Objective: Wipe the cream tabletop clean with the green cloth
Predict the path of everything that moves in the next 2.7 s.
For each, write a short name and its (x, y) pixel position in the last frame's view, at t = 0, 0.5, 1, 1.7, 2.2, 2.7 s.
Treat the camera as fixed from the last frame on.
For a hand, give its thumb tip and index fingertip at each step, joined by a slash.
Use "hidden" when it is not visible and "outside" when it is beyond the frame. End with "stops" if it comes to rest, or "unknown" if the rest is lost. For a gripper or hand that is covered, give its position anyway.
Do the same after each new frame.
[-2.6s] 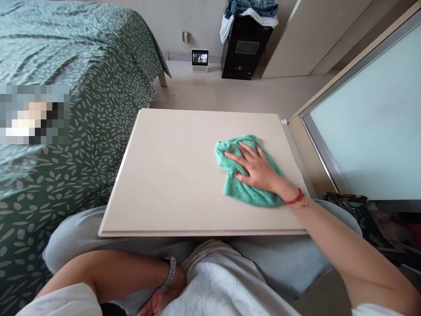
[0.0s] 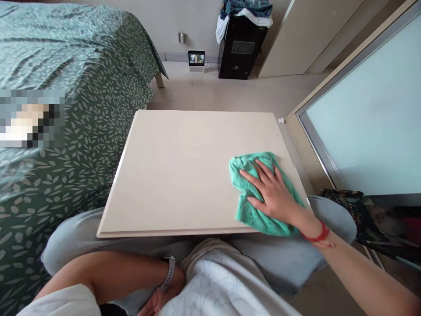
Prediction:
green cloth: (263, 192) (258, 158) (253, 125) (268, 153) (284, 205) (264, 133)
right hand: (246, 193)/(236, 169) (241, 157)/(237, 139) (237, 120)/(237, 107) (252, 144)/(255, 129) (269, 196)/(271, 173) (251, 127)/(254, 114)

